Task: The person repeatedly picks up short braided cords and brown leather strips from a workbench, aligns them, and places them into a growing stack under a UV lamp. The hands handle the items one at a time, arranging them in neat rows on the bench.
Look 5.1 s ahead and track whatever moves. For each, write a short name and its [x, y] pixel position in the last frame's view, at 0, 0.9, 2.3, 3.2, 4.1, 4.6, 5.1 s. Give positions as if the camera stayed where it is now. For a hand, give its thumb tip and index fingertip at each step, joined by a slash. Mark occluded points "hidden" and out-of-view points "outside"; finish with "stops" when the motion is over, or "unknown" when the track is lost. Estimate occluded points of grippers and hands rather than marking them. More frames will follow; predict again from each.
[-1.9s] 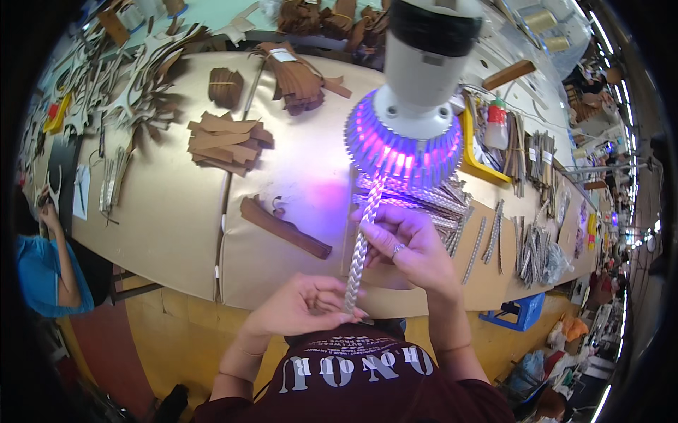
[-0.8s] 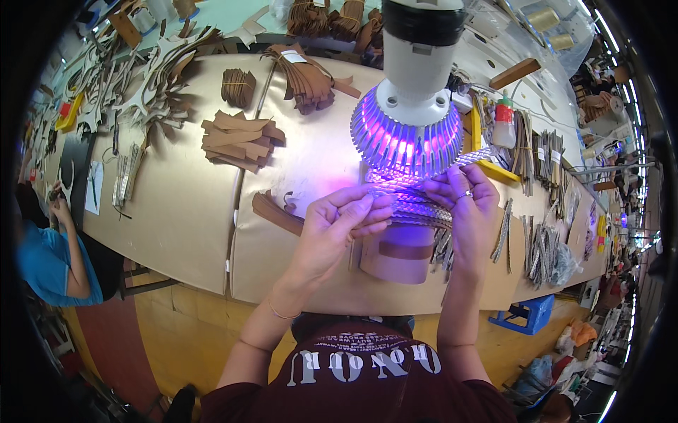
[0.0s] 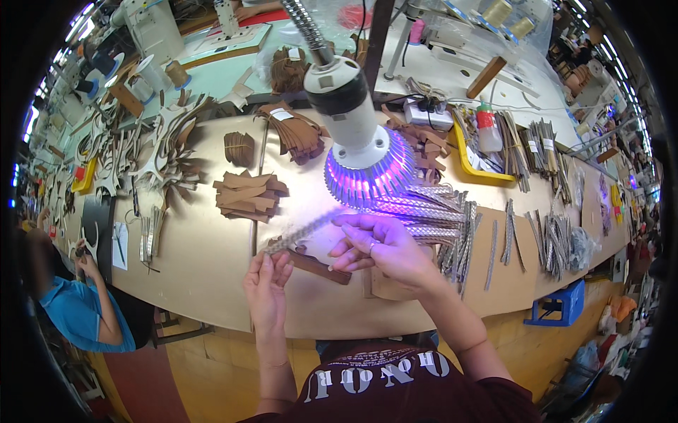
silver braided cord: [305, 231] hidden [309, 197] stops
silver braided cord: hidden [465, 259] [401, 293] [357, 311] [358, 304] stops
left hand: [265, 258]/[268, 247] [318, 265]/[320, 248] [393, 305]/[399, 289] [386, 343]/[391, 320] stops
right hand: [349, 224]/[333, 229] [471, 243]/[471, 245] [412, 288]/[419, 281] [405, 313]/[410, 310] [402, 316]/[406, 311] [386, 314]/[390, 307] [399, 317]/[408, 316]

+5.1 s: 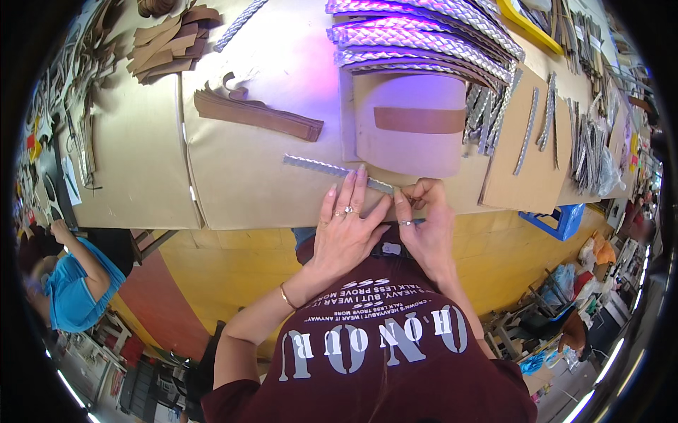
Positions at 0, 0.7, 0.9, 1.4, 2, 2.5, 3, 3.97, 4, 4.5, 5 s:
silver braided cord: [339, 171] [337, 171] [337, 171] [341, 172] [342, 171] [350, 168] [362, 165] [383, 78] [382, 72] outside [472, 101]
left hand: [382, 228]/[386, 197] [384, 226]/[375, 184] [384, 226]/[375, 184] [387, 223]/[380, 185] [392, 220]/[392, 184] [389, 222]/[388, 183] [404, 217]/[403, 182] outside outside [329, 2]/outside [402, 107]/[399, 62]
right hand: [399, 195]/[412, 194] [398, 192]/[410, 190] [400, 189]/[413, 187] [408, 194]/[436, 166] [412, 202]/[415, 184] [427, 218]/[414, 189] [435, 204]/[434, 188] [393, 129]/[412, 44] [389, 120]/[408, 36] outside [506, 98]/[551, 48]

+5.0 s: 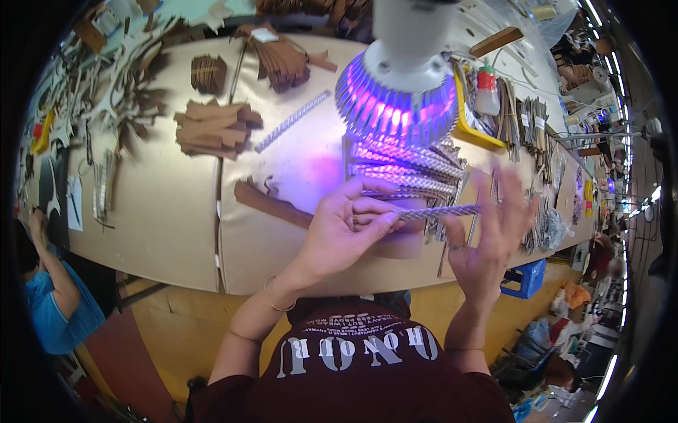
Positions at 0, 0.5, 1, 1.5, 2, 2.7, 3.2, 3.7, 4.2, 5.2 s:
silver braided cord: [429, 213] [406, 229] [402, 228] [402, 229] [411, 230] [403, 235] [397, 229] [392, 228] [402, 226] [390, 228]
left hand: [391, 218]/[390, 190] [391, 272]/[380, 239] [396, 270]/[387, 237] [397, 271]/[388, 236] [401, 269]/[389, 231] [392, 273]/[380, 235] [395, 274]/[394, 229] [379, 276]/[397, 234] [387, 275]/[392, 230] [385, 278]/[389, 232]
right hand: [449, 209]/[476, 176] [403, 227]/[416, 230] [399, 224]/[415, 229] [398, 224]/[416, 229] [393, 227]/[410, 228] [413, 230]/[428, 234] [418, 225]/[422, 233] [413, 221]/[408, 231] [429, 224]/[429, 225] [408, 220]/[402, 226]

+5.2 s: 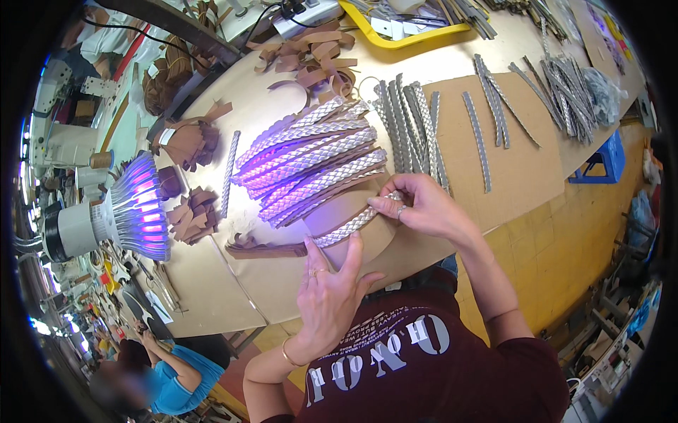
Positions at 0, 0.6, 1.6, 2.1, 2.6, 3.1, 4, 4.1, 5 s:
silver braided cord: [358, 222] [356, 227] [365, 206] [330, 234] [345, 228] [346, 230] [342, 232] [346, 231] [349, 233]
brown leather strip: hidden hidden hidden [331, 240] [348, 222] [349, 223] [340, 227] [344, 226] [353, 226]
left hand: [380, 275]/[351, 232] [378, 273]/[357, 236] [377, 251]/[357, 220] [350, 267]/[315, 240] [391, 266]/[365, 233] [390, 261]/[368, 233] [402, 265]/[376, 227] [403, 268]/[376, 228] [403, 272]/[374, 230]
right hand: [369, 207]/[382, 206] [370, 198]/[378, 207] [441, 170]/[401, 194] [381, 218]/[388, 233] [374, 219]/[391, 239] [372, 223]/[383, 227] [362, 232]/[378, 234] [372, 230]/[389, 230] [378, 237]/[391, 234]

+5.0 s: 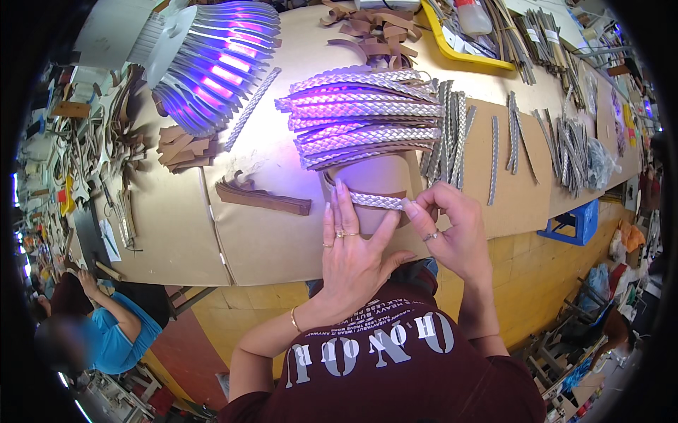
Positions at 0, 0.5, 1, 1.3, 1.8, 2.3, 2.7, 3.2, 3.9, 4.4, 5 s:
silver braided cord: [371, 200] [370, 202] [369, 195] [375, 192] [369, 154] hidden hidden hidden hidden hidden hidden
brown leather strip: [377, 195] [371, 208] [369, 202] [375, 199] [369, 163] hidden hidden hidden hidden hidden hidden
brown leather strip: hidden hidden hidden hidden hidden hidden hidden [248, 197] [241, 193] [260, 242] [238, 255]
left hand: [406, 254]/[395, 204] [406, 259]/[396, 208] [407, 259]/[400, 208] [406, 257]/[402, 207] [393, 243]/[349, 209] [400, 195]/[363, 126] [230, 189]/[222, 180] [237, 185]/[226, 178] [241, 187]/[232, 179] [234, 247]/[228, 245] [255, 258]/[249, 237]
right hand: [407, 208]/[418, 209] [403, 201]/[408, 204] [409, 189]/[408, 184] [426, 190]/[406, 192] [452, 142]/[439, 153] [470, 124]/[476, 130] [445, 161]/[450, 164] [279, 233]/[269, 205] [262, 214]/[252, 186] [254, 241]/[256, 183] [273, 259]/[268, 239]

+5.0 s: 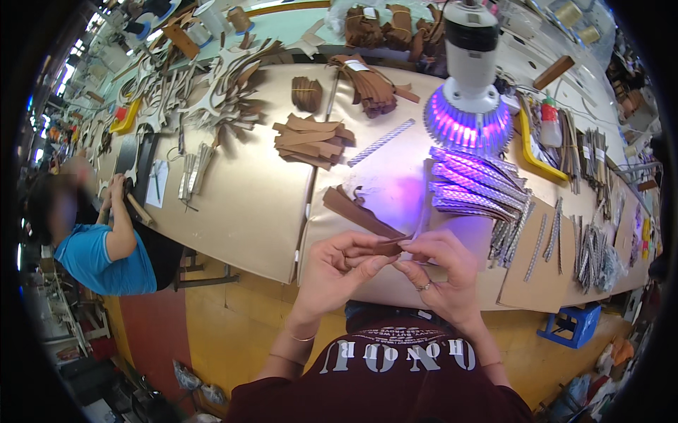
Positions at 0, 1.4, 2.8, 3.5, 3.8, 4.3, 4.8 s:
brown leather strip: [383, 249] [466, 271] [482, 284] [474, 285] [471, 286] [449, 240] [443, 237]
left hand: [378, 259]/[377, 240] [432, 258]/[437, 261] [472, 267]/[475, 268] [360, 232]/[349, 214] [467, 288]/[470, 277] [405, 228]/[406, 230] [387, 229]/[377, 210]
right hand: [401, 263]/[407, 245] [497, 303]/[503, 298] [491, 280]/[491, 280] [518, 257]/[520, 246] [477, 281]/[484, 257] [492, 241]/[502, 224] [513, 230]/[519, 231]

